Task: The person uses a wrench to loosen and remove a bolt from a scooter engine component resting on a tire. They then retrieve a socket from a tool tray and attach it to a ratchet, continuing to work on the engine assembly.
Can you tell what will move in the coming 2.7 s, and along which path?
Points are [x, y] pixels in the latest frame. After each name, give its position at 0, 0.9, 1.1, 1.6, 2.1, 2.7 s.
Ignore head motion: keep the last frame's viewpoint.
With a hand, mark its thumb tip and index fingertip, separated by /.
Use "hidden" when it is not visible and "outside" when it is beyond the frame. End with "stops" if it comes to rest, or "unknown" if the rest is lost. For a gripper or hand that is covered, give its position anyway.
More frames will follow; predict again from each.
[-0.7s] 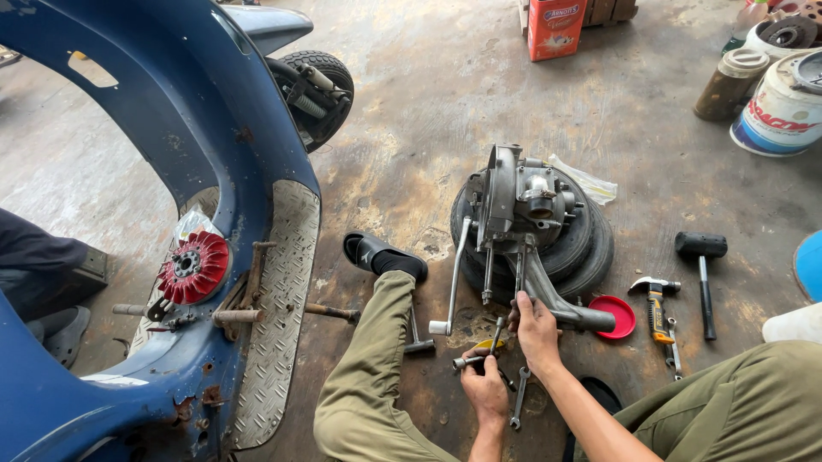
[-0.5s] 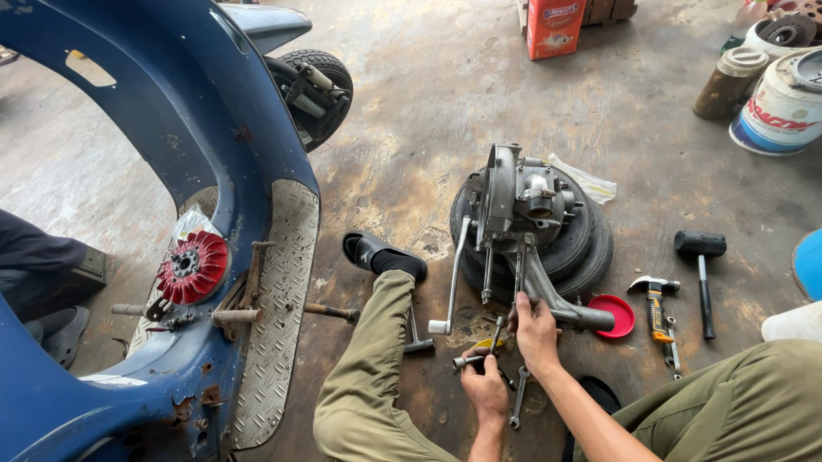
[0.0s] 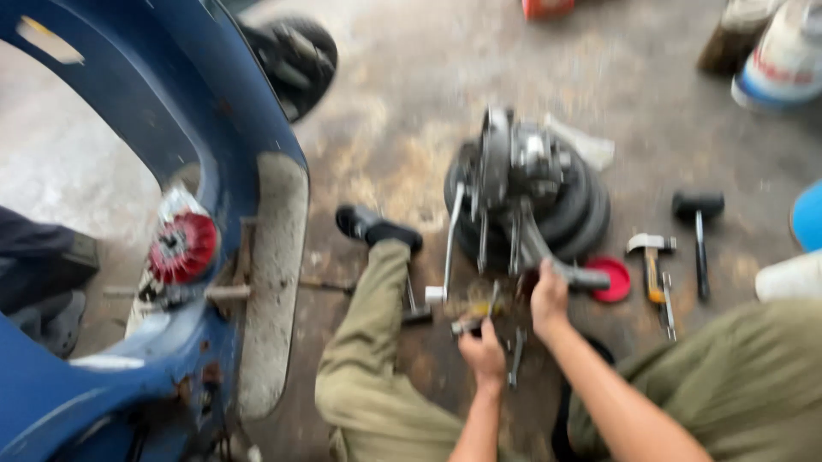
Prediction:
metal three-way socket wrench: [484, 321] [487, 326] [490, 319] [497, 314] [511, 318] [507, 317]
left hand: [487, 322]/[485, 317] [489, 329]/[490, 323] [493, 323]/[495, 317] [499, 314]/[499, 313] [513, 326]/[521, 309] [496, 316]/[520, 321]
right hand: [552, 262]/[538, 282] [518, 270]/[512, 283] [513, 274]/[511, 279] [513, 267]/[514, 272] [494, 279]/[505, 285] [514, 276]/[506, 281]

